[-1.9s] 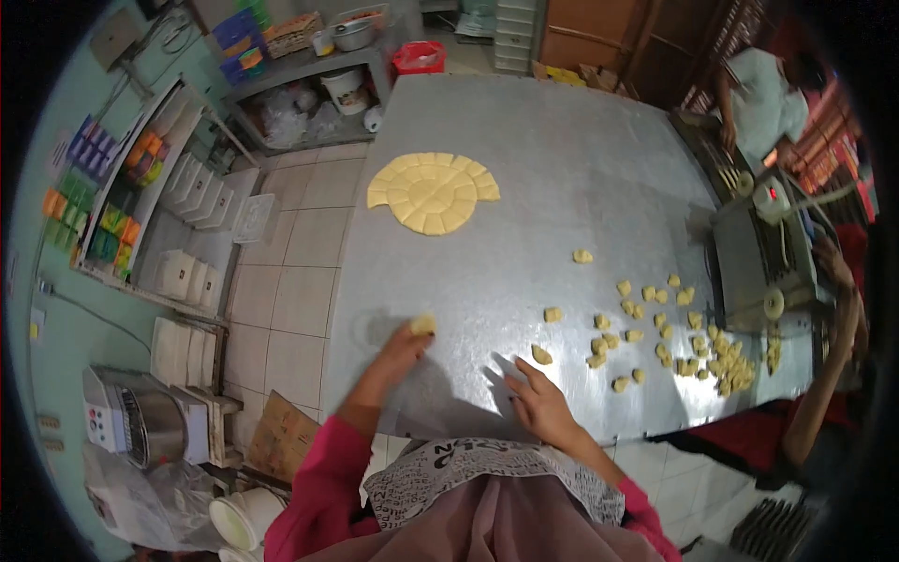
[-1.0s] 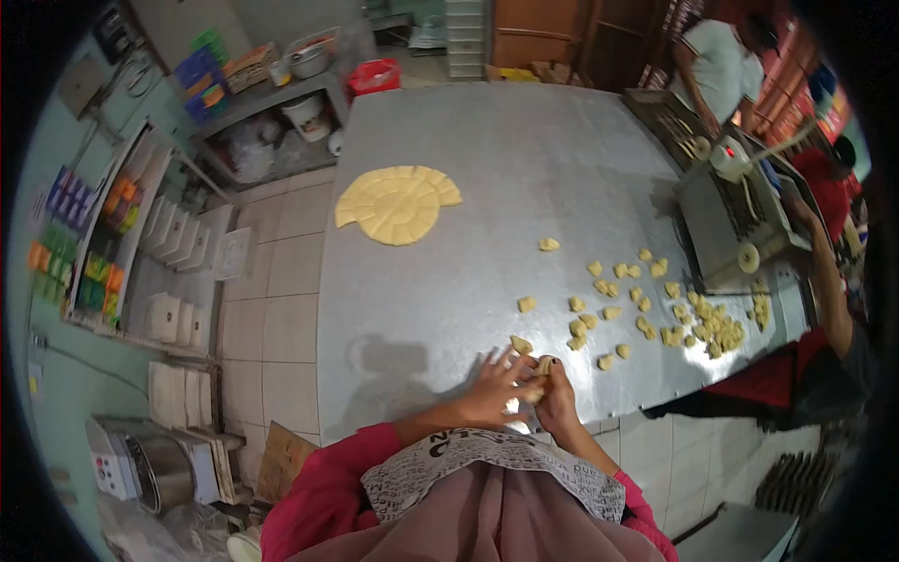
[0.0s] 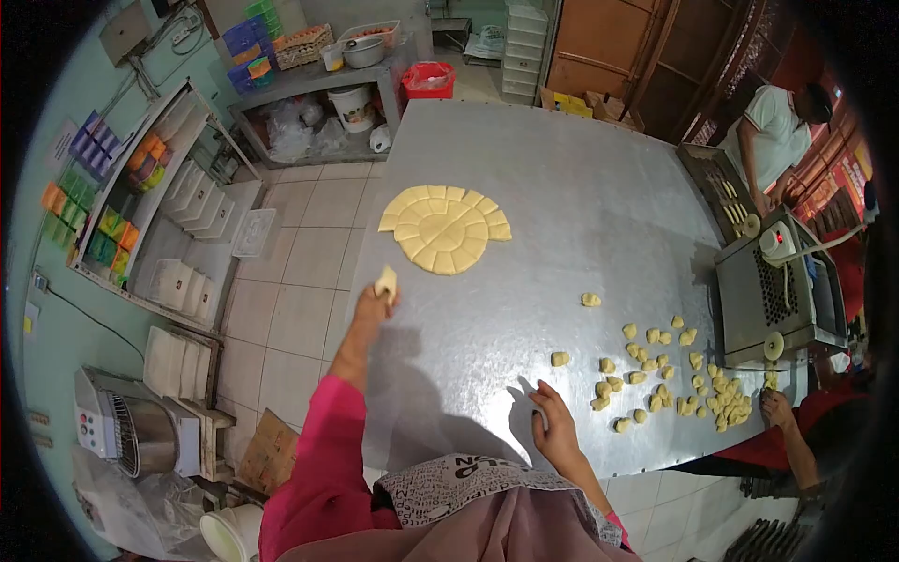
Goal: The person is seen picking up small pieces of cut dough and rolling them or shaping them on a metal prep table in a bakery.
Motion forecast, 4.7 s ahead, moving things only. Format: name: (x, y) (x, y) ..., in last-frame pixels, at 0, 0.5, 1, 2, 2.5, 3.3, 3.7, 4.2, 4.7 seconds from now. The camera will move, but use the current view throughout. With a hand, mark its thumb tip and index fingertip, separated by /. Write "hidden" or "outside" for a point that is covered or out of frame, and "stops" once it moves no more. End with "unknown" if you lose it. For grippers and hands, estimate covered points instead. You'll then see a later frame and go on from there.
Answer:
small yellow dough piece: (386, 282) (475, 445) hidden hidden hidden hidden hidden hidden hidden
small yellow dough piece: (388, 222) (388, 222) (388, 222) (369, 267) hidden hidden hidden hidden hidden
small yellow dough piece: (444, 264) (444, 264) (444, 264) (444, 264) (444, 264) (444, 264) (435, 257) (491, 393) (557, 449)
left hand: (389, 291)/(396, 293) (480, 438)/(479, 439) (540, 400)/(554, 360) (368, 270)/(369, 275) (497, 418)/(506, 418) (466, 311)/(453, 311) (443, 257)/(427, 256) (484, 398)/(489, 388) (546, 443)/(542, 442)
right hand: (541, 416)/(535, 396) (484, 448)/(485, 431) (623, 421)/(626, 402) (633, 369)/(637, 358) (502, 437)/(501, 408) (647, 393)/(636, 383) (582, 406)/(584, 380) (548, 426)/(545, 401) (554, 451)/(556, 440)

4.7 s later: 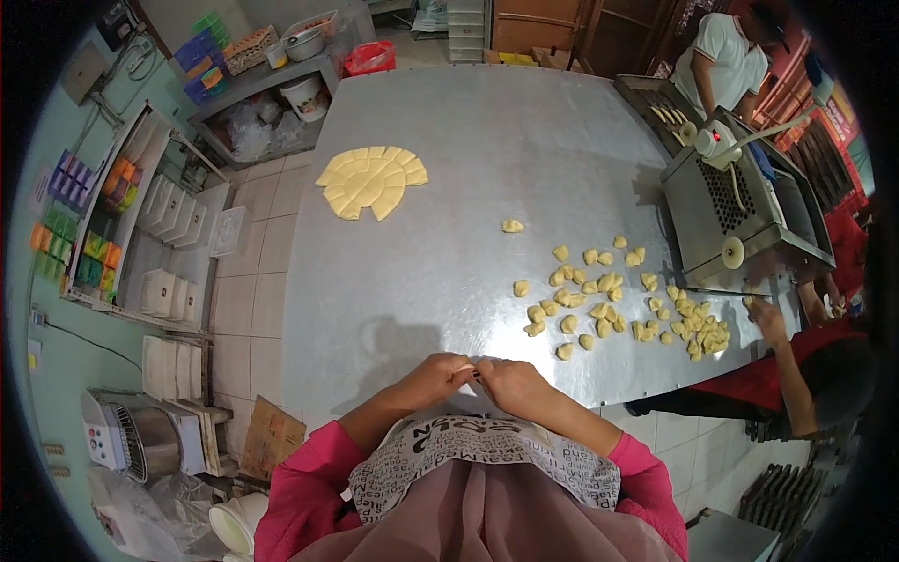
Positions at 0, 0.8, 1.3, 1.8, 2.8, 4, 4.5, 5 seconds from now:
small yellow dough piece: (382, 209) (388, 201) (404, 262) hidden hidden hidden hidden hidden
small yellow dough piece: (350, 212) (350, 212) (350, 212) (350, 212) (351, 207) (505, 346) hidden hidden
left hand: (475, 372)/(474, 373) (396, 206)/(376, 215) (407, 268)/(408, 261) (480, 363)/(481, 361) (360, 212)/(351, 221) (499, 350)/(493, 359) (425, 229)/(406, 209) (349, 225)/(340, 226)
right hand: (485, 380)/(486, 368) (579, 337)/(575, 309) (534, 355)/(523, 334) (489, 373)/(481, 355) (621, 315)/(625, 283) (522, 366)/(516, 360) (608, 306)/(596, 298) (595, 313)/(597, 286)

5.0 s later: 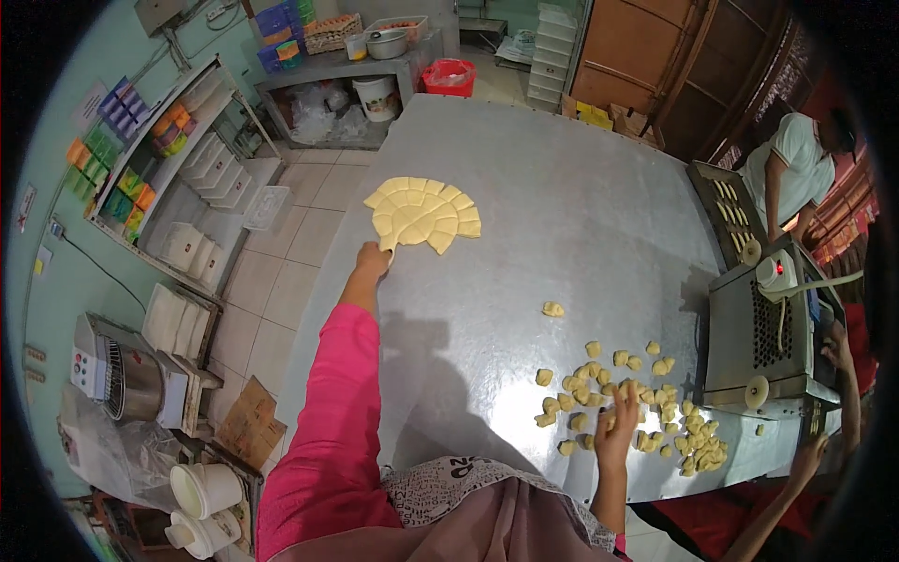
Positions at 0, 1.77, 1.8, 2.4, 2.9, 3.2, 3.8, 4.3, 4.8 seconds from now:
small yellow dough piece: (382, 225) (382, 225) (382, 225) (382, 225) (382, 225) (382, 225) (388, 263) (510, 442) hidden
left hand: (390, 252)/(382, 249) (442, 246)/(430, 242) (439, 251)/(430, 247) (509, 437)/(512, 440) (553, 442)/(572, 422) (472, 271)/(460, 243) (388, 277)/(393, 270) (509, 438)/(515, 436) (543, 415)/(557, 397)
right hand: (610, 415)/(619, 390) (619, 421)/(626, 394) (611, 421)/(616, 393) (506, 450)/(506, 429) (605, 459)/(608, 448) (618, 439)/(627, 413) (556, 442)/(550, 422) (512, 450)/(506, 425) (617, 445)/(626, 427)

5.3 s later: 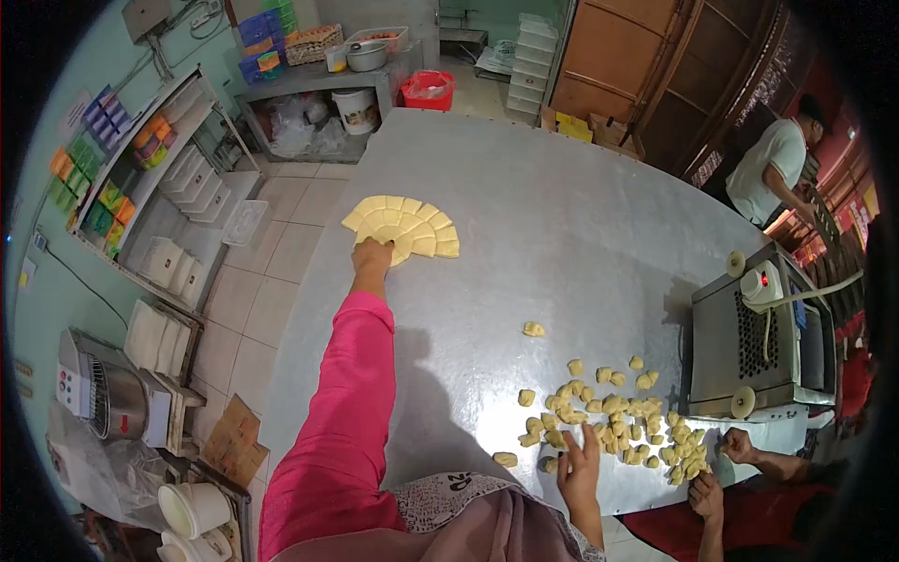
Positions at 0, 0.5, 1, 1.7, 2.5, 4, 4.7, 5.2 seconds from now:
small yellow dough piece: (381, 246) (373, 331) (437, 459) (485, 499) hidden hidden hidden hidden
small yellow dough piece: hidden (363, 245) (363, 245) (363, 245) (363, 245) (363, 245) (359, 258) (390, 434)
left hand: (390, 244)/(373, 242) (373, 334)/(376, 322) (427, 433)/(429, 420) (469, 469)/(476, 469) (581, 446)/(597, 423) (500, 364)/(503, 342) (363, 270)/(363, 272) (406, 432)/(411, 433)
right hand: (568, 458)/(569, 435) (544, 465)/(539, 446) (458, 449)/(453, 426) (480, 485)/(479, 452) (610, 486)/(606, 482) (601, 462)/(616, 441) (516, 464)/(523, 439) (406, 445)/(403, 409)

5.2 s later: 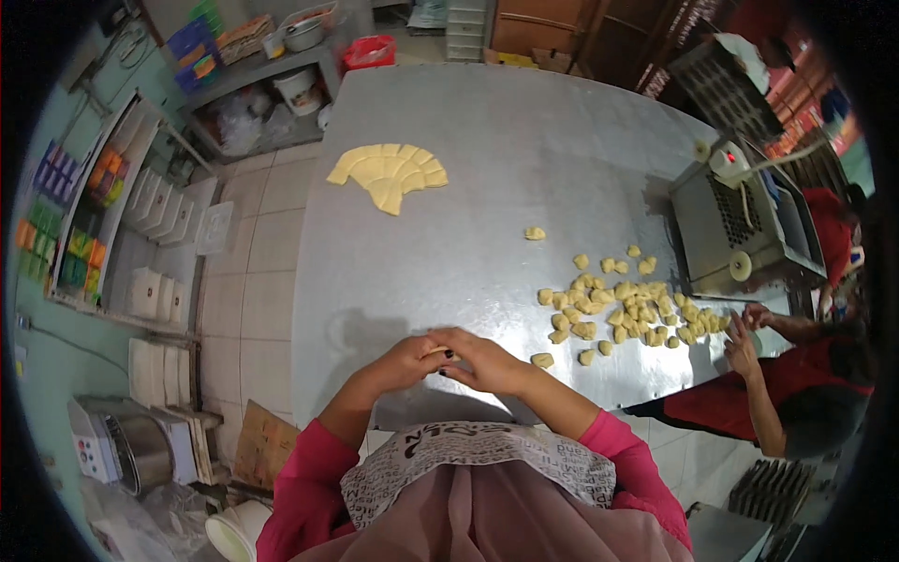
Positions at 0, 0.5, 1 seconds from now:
left hand: (444, 356)/(448, 358) (492, 337)/(497, 333) (366, 176)/(345, 163)
right hand: (448, 369)/(437, 332) (531, 367)/(525, 364) (627, 347)/(630, 321)

